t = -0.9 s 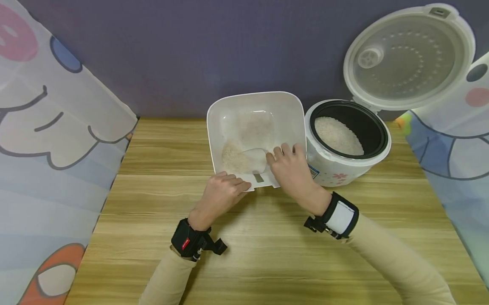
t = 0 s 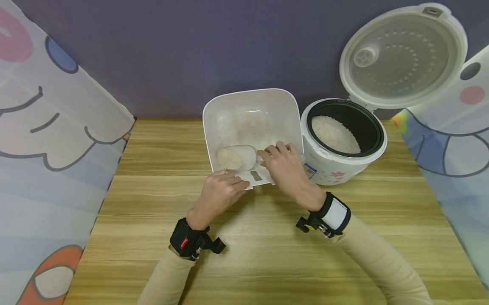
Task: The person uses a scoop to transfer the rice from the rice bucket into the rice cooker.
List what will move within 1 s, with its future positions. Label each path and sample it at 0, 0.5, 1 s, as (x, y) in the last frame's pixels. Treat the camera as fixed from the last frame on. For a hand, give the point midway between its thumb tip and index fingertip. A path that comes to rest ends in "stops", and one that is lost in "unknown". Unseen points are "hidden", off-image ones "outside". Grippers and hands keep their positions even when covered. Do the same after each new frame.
right hand: (259, 159) (261, 156) (263, 149)

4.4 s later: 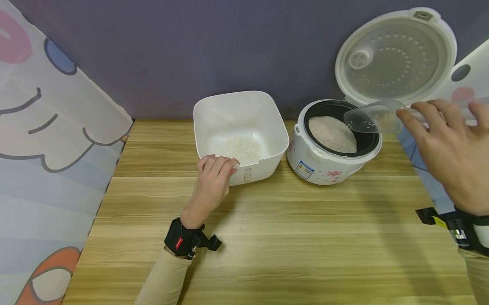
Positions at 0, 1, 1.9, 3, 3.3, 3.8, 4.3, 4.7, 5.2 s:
clear plastic scoop: (384, 117) (373, 120) (369, 125) (378, 125) (374, 131) (351, 144) (303, 180) (291, 185) (282, 189)
left hand: (235, 167) (236, 166) (236, 166) (236, 166) (235, 166) (228, 162) (224, 161) stops
right hand: (425, 106) (414, 129) (407, 126) (420, 133) (411, 140) (380, 163) (329, 190) (309, 193) (300, 197)

